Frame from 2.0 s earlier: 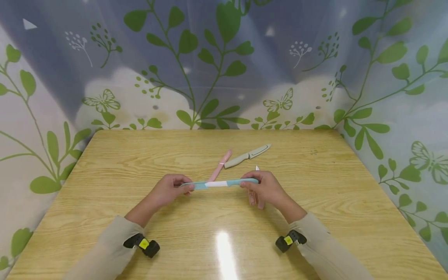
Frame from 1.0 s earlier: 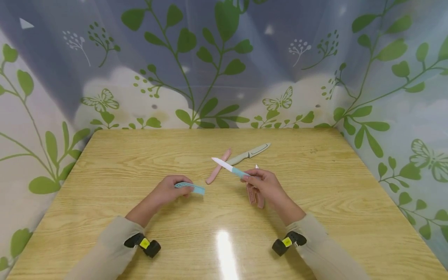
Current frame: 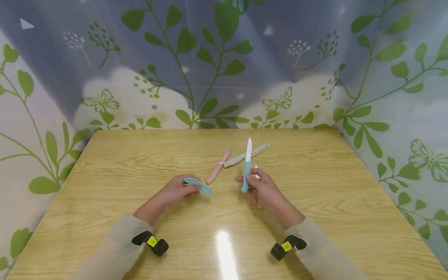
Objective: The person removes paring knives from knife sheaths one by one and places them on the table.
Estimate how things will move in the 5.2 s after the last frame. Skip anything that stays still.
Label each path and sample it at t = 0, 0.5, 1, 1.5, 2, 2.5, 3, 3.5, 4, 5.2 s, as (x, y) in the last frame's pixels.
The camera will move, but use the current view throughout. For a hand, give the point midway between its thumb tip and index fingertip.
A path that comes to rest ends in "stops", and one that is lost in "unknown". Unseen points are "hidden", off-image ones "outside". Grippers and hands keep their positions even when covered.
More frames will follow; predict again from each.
paring knife with blue handle: (248, 165) (245, 174) (241, 180) (239, 185) (238, 187) (238, 189) (237, 188) (237, 189) (237, 189) (238, 196)
blue knife sheath: (199, 185) (203, 188) (214, 189) (224, 194) (226, 194) (227, 194) (228, 196) stops
left hand: (203, 185) (208, 187) (217, 187) (224, 191) (226, 190) (228, 189) (226, 196) (225, 196) (228, 189) (214, 164)
right hand: (244, 172) (243, 181) (241, 186) (239, 190) (239, 192) (239, 192) (239, 191) (239, 191) (239, 187) (224, 174)

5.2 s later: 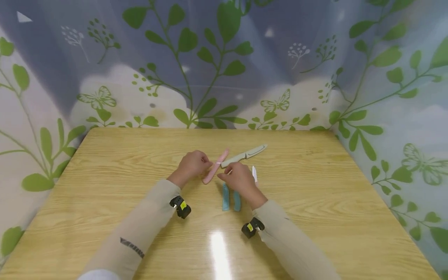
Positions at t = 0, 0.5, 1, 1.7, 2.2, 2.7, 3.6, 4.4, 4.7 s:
pink knife sheath: (223, 156) (223, 156) (223, 156) (224, 156) (224, 156) (223, 157) (221, 155) (217, 151) (216, 148)
left hand: (212, 164) (212, 159) (214, 156) (217, 156) (218, 158) (219, 159) (217, 160) (214, 159) (214, 158)
right hand: (222, 174) (221, 173) (222, 174) (221, 174) (215, 173) (213, 174) stops

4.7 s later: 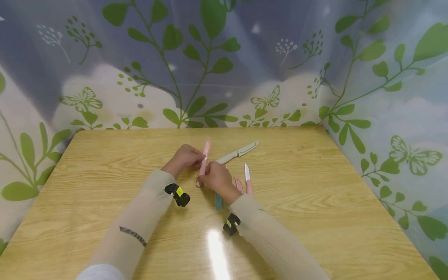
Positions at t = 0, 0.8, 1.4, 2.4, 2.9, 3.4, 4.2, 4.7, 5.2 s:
paring knife with pink handle: (204, 163) (204, 158) (204, 159) (207, 170) (206, 174) (205, 177) (206, 177) stops
pink knife sheath: (207, 147) (204, 140) (204, 141) (204, 149) (203, 152) (201, 156) (198, 157) (193, 162) (191, 169)
left hand: (205, 157) (205, 152) (205, 153) (206, 162) (207, 161) (207, 159) (205, 159) (201, 163) (198, 170)
right hand: (203, 176) (205, 175) (208, 166) (205, 183) (204, 187) (203, 190) (208, 188) (213, 185) (218, 183)

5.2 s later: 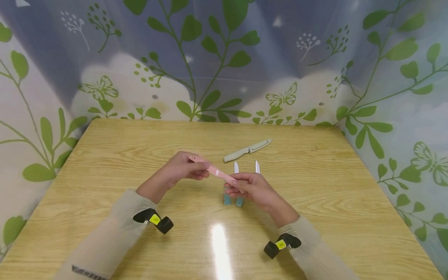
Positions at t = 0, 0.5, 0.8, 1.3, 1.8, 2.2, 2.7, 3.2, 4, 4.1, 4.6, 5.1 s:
pink knife sheath: (203, 163) (204, 170) (204, 173) (205, 173) (206, 176) stops
left hand: (210, 165) (210, 171) (210, 174) (211, 173) (212, 174) (211, 173) (211, 173) (208, 173) stops
right hand: (229, 179) (233, 174) (234, 171) (234, 170) (233, 170) (236, 174) stops

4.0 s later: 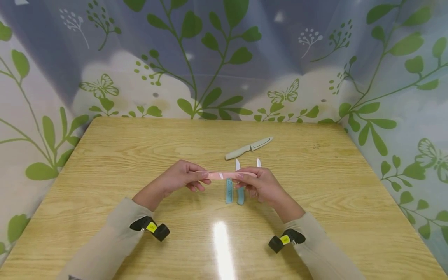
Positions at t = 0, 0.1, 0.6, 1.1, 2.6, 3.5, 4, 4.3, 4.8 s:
paring knife with pink handle: (226, 175) (226, 175) (227, 175) (226, 175) (232, 173) (234, 175) (236, 174) (238, 173) (239, 170)
pink knife sheath: (206, 175) (206, 175) (206, 175) (206, 175) (198, 174) (196, 176) (195, 174) (193, 173) (189, 174)
left hand: (210, 174) (210, 174) (209, 174) (209, 174) (201, 172) (199, 173) (198, 173) (196, 171) (194, 174)
right hand: (235, 172) (235, 173) (235, 172) (235, 173) (240, 172) (241, 172) (242, 172) (245, 170) (246, 168)

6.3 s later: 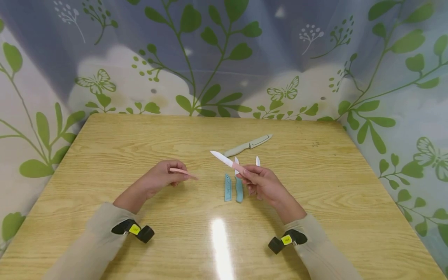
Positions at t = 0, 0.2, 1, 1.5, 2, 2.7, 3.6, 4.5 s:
paring knife with pink handle: (235, 166) (234, 166) (242, 162) (234, 166) (229, 168) (218, 177) (214, 181) (213, 182)
pink knife sheath: (184, 173) (186, 174) (185, 175) (188, 175) (193, 175) (195, 178) (196, 180) (195, 185)
left hand: (190, 173) (191, 174) (190, 175) (193, 173) (195, 171) (199, 171) (200, 175) (197, 179)
right hand: (240, 168) (240, 170) (238, 169) (231, 174) (225, 176) (217, 183) stops

